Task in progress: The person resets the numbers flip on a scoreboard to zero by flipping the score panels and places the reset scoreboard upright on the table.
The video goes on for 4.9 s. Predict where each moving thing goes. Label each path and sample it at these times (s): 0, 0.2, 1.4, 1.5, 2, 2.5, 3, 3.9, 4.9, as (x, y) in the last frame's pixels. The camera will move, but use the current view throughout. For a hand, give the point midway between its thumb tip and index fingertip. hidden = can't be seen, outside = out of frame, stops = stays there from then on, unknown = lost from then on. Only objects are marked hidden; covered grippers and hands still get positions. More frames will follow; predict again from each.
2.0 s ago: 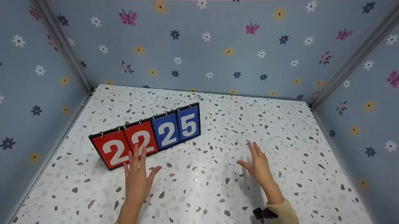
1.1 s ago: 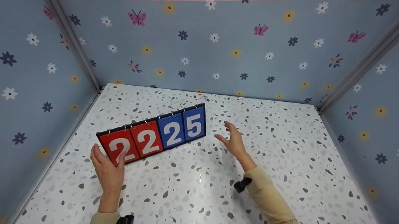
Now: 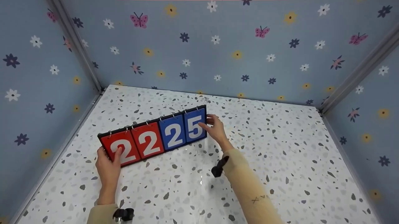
red and blue flip scoreboard: (158, 137) (158, 137) (178, 144) (182, 144) (199, 147) (215, 152) (222, 154) stops
left hand: (111, 144) (110, 144) (132, 146) (135, 146) (152, 144) (167, 144) (174, 145) stops
right hand: (198, 116) (198, 117) (220, 128) (224, 130) (241, 139) (257, 149) (264, 154) (261, 154) (269, 159)

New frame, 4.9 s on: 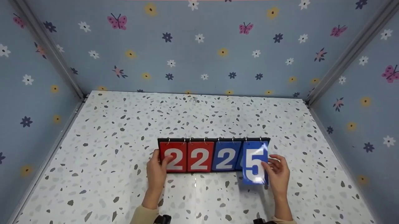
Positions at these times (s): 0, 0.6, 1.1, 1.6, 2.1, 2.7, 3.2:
right hand: (261, 155) (272, 151) (272, 128) (264, 114) (265, 122) (270, 142) (258, 150)

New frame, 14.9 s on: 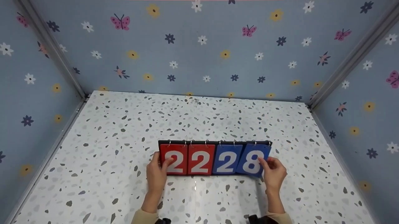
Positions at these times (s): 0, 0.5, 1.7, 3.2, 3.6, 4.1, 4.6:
right hand: (258, 155) (263, 154) (274, 146) (266, 127) (269, 132) (268, 144) (260, 152)

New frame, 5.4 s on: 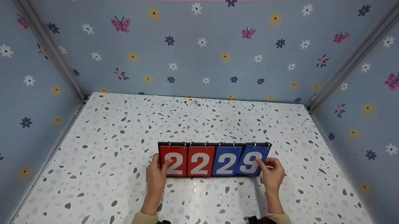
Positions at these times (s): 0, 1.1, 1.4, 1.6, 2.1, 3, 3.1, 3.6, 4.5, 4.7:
right hand: (256, 157) (269, 159) (272, 157) (273, 151) (273, 133) (268, 128) (268, 129) (272, 138) (237, 159) (233, 159)

